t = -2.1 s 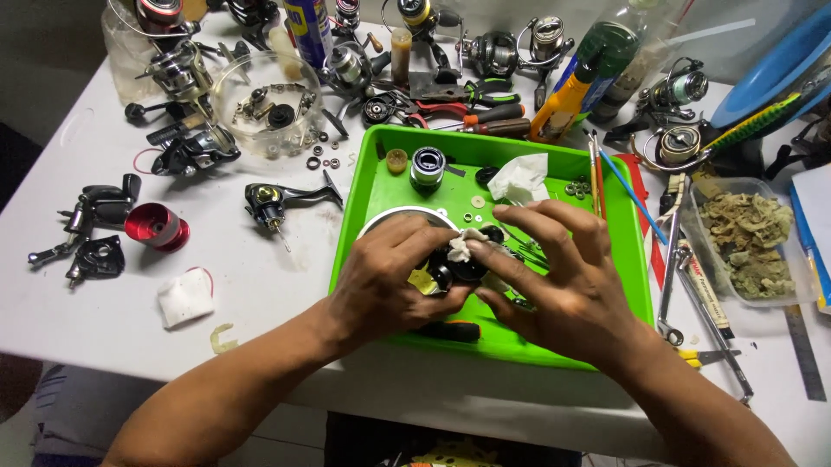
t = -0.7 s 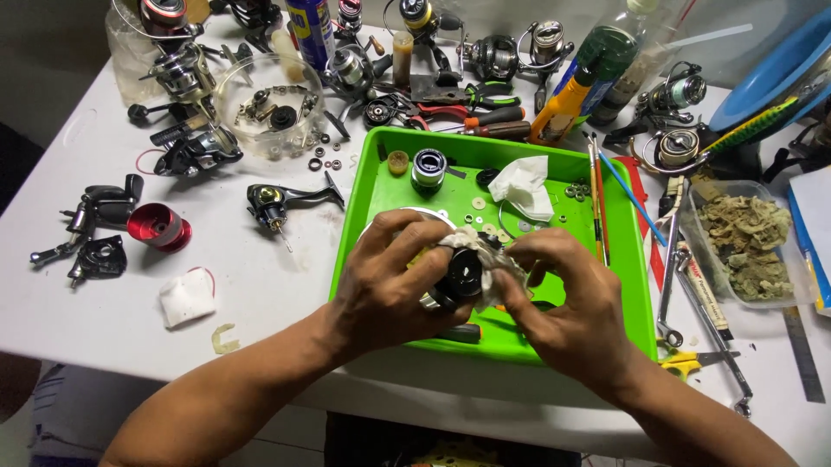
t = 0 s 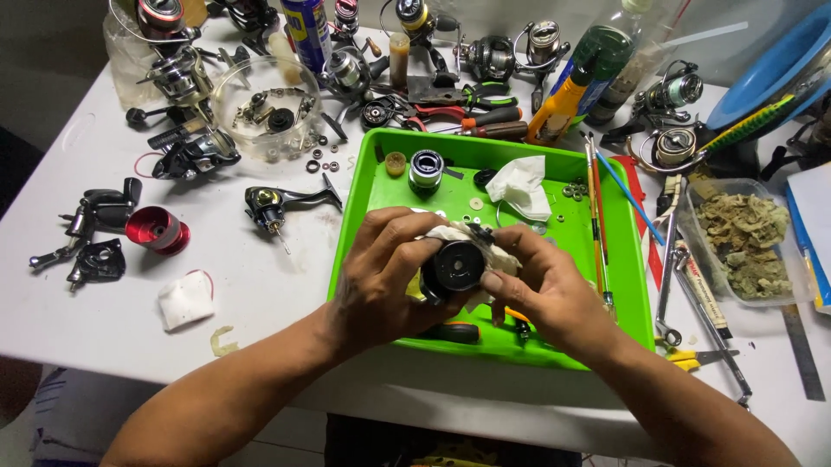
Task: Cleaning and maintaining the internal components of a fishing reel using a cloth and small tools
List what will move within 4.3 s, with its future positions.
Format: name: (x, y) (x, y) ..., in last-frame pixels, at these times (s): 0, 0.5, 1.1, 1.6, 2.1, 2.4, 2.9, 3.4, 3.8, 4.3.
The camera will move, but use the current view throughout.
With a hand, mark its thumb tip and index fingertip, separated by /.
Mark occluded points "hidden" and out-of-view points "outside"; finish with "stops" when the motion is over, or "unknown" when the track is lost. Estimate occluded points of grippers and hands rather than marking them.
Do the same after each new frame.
black fishing reel rotor: (457, 266) (480, 270) (477, 256) (475, 251) (476, 251) (474, 254) (471, 260) (473, 262) (472, 259) (467, 258)
stained white wiping tissue: (486, 252) (472, 266) (494, 252) (504, 254) (506, 252) (506, 251) (505, 254) (509, 252) (508, 247) (504, 247)
left hand: (479, 289)/(443, 245) (464, 300)/(471, 219) (464, 274)/(445, 211) (455, 254)/(441, 251) (457, 247)/(444, 250) (452, 242)/(443, 247) (443, 247)/(434, 253) (450, 252)/(440, 255) (443, 246)/(443, 246) (434, 241)/(431, 249)
right hand: (486, 281)/(481, 248) (497, 280)/(481, 244) (502, 261)/(498, 236) (500, 262)/(499, 249) (492, 259)/(495, 249) (499, 259)/(500, 250) (490, 262)/(497, 252) (503, 255)/(505, 253) (502, 248)/(505, 245) (501, 249)/(501, 246)

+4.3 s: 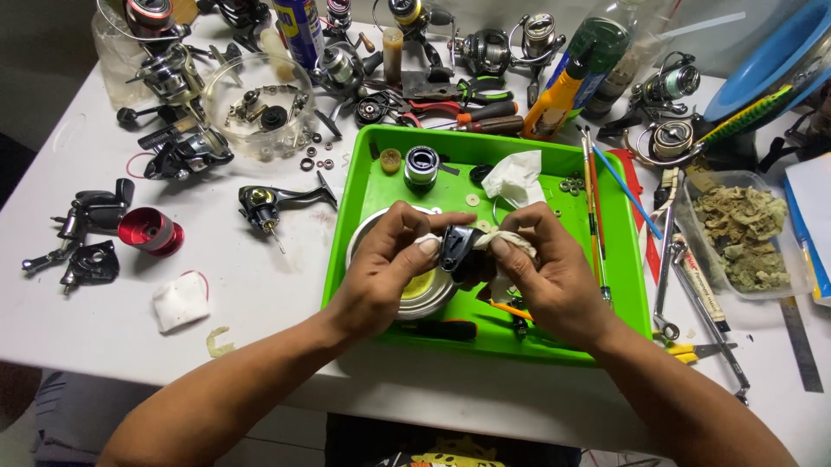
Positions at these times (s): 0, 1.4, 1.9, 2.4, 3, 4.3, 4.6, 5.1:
black fishing reel rotor: (464, 256) (462, 249) (463, 252) (457, 249) (453, 248) (457, 243) (454, 241) (460, 238)
left hand: (430, 238)/(427, 247) (419, 216)/(420, 217) (419, 222)/(420, 223) (424, 228)/(414, 231) (432, 229)/(419, 231) (421, 214)/(418, 209) (434, 233)/(423, 209) (431, 226)/(429, 213)
right hand: (498, 246)/(498, 243) (500, 239)/(496, 239) (504, 236)/(501, 235) (513, 241)/(506, 244) (504, 248)/(504, 250) (507, 224)/(498, 235) (522, 214)/(512, 225) (506, 235)/(506, 217)

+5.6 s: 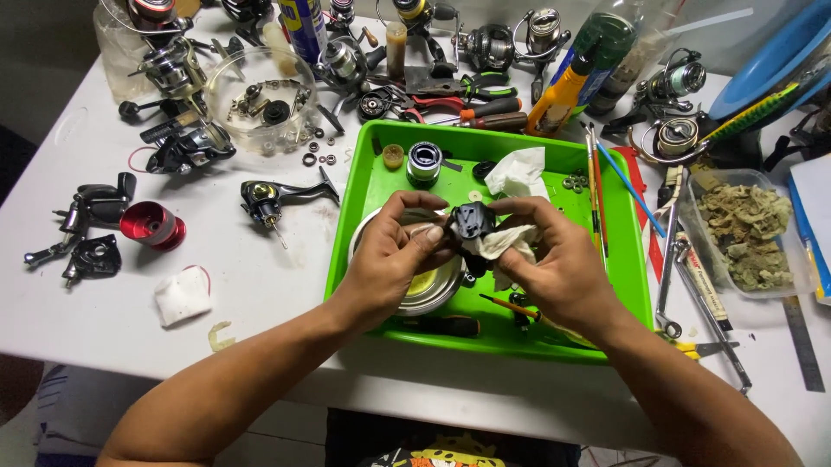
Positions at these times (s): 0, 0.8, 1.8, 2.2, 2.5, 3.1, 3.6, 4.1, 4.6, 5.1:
black fishing reel rotor: (473, 231) (526, 218) (459, 258) (462, 272) (457, 269) (475, 285) (483, 270) (450, 266) (441, 275) (438, 281)
stained white wiping tissue: (505, 244) (564, 220) (571, 217) (519, 242) (496, 243) (485, 248) (482, 258) (441, 254) (446, 264) (406, 246)
small torn tissue scrap: (418, 231) (339, 193) (317, 217) stops
left hand: (436, 230)/(441, 204) (343, 196)/(342, 182) (462, 307)/(448, 229) (477, 311)/(457, 249) (480, 304)/(442, 257) (448, 293)/(457, 286) (472, 291)/(445, 244) (446, 260)/(436, 229) (424, 237)/(430, 246) (421, 238)/(420, 247)
right hand: (493, 259)/(493, 208) (567, 226)/(546, 189) (575, 224)/(583, 201) (533, 251)/(554, 240) (505, 274)/(512, 256) (494, 269)/(501, 260) (509, 257)/(513, 256) (485, 277)/(478, 262) (468, 276)/(462, 274) (468, 266)/(468, 271)

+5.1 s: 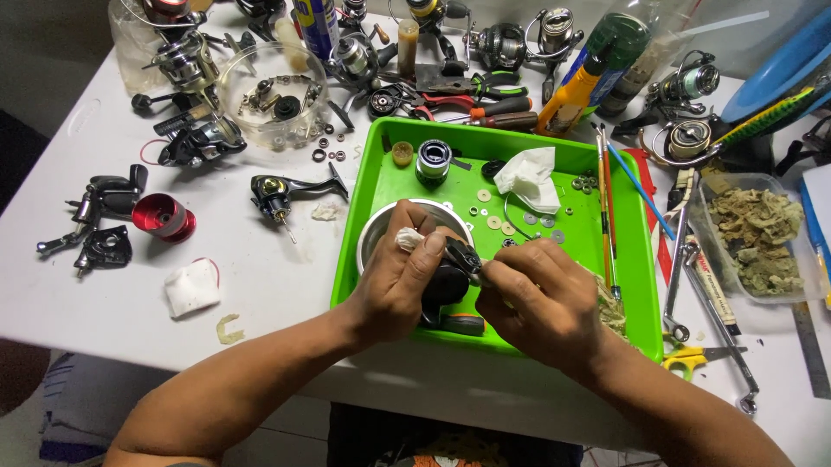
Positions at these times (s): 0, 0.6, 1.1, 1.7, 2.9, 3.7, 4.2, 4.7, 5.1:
black fishing reel rotor: (447, 276) (440, 275) (451, 277) (442, 270) (461, 260) (465, 249) (473, 253) stops
stained white wiping tissue: (415, 241) (471, 269) (425, 236) (475, 271) (496, 268) (469, 292) (460, 295) (444, 292) (444, 294)
left hand: (431, 233)/(429, 243) (422, 226)/(422, 240) (451, 235)/(450, 245) (423, 223)/(423, 241) (461, 257)/(451, 226) (455, 264)/(460, 218) (454, 238)/(480, 217) (456, 237)/(485, 211) (465, 257)/(482, 221)
right hand: (477, 263)/(477, 267) (479, 273)/(469, 265) (490, 283)/(476, 284) (482, 275)/(464, 259) (492, 275)/(480, 229) (497, 294)/(508, 216) (509, 266)/(501, 263) (506, 248)/(502, 242) (510, 243)/(507, 243)

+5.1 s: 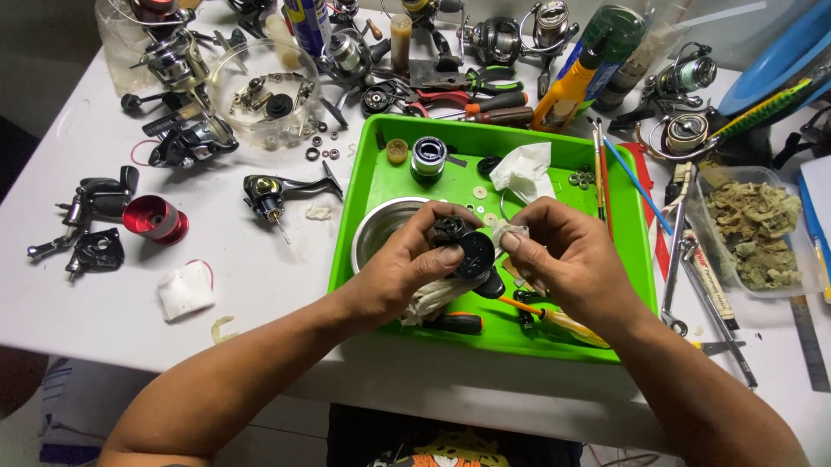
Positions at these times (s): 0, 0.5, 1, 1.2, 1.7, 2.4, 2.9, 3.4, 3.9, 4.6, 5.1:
black fishing reel rotor: (469, 254) (462, 251) (453, 242) (445, 231) (446, 232) (448, 250) (450, 246) (454, 241) (476, 263) (477, 284) (453, 242)
stained white wiping tissue: (439, 293) (505, 244) (491, 241) (483, 244) (441, 292) (474, 316) (452, 309) (467, 270) (487, 282) (476, 324) (473, 233)
left hand: (459, 257)/(476, 219) (457, 261)/(468, 210) (462, 260)/(449, 214) (452, 241)/(439, 206) (458, 246)/(435, 210) (469, 276)/(445, 225) (469, 270)/(448, 219) (445, 241)/(461, 207) (464, 266)/(486, 230) (475, 317)/(484, 241) (463, 280)/(452, 203)
right hand: (505, 241)/(503, 241) (518, 243)/(519, 218) (478, 286)/(488, 254) (468, 285)/(468, 261) (473, 270)/(473, 257) (490, 280)/(489, 275) (483, 288)/(477, 273) (494, 272)/(494, 221) (513, 249)/(518, 238) (496, 251)/(508, 239) (485, 266)/(495, 284)

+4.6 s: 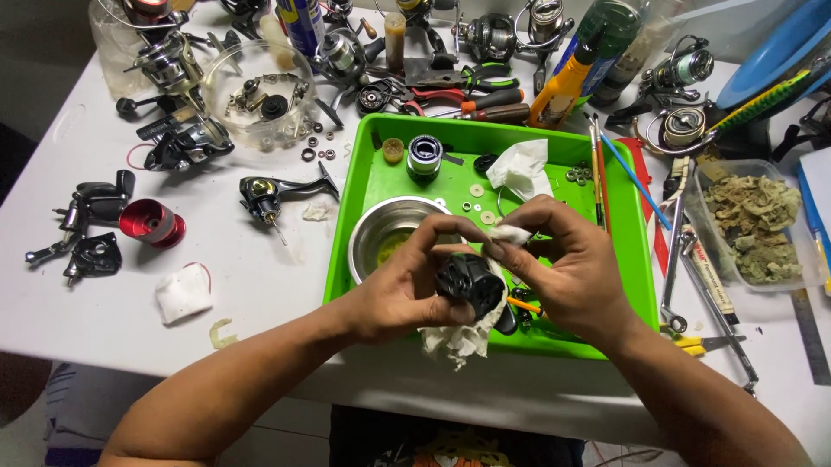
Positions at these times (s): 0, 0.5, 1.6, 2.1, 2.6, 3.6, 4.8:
black fishing reel rotor: (471, 284) (447, 242) (447, 255) (455, 253) (449, 245) (429, 262) (437, 271)
stained white wiping tissue: (473, 324) (468, 233) (454, 217) (473, 232) (493, 266) (463, 262) (478, 301)
left hand: (470, 318)/(478, 241) (457, 280)/(446, 203) (473, 300)/(446, 210) (466, 313)/(438, 178) (465, 309)/(451, 213) (454, 315)/(430, 215) (465, 301)/(438, 222)
right hand: (491, 250)/(503, 238) (481, 265)/(491, 283) (473, 266)/(457, 256) (491, 267)/(488, 262) (496, 270)/(500, 266) (476, 281)/(479, 265) (483, 297)/(471, 300)

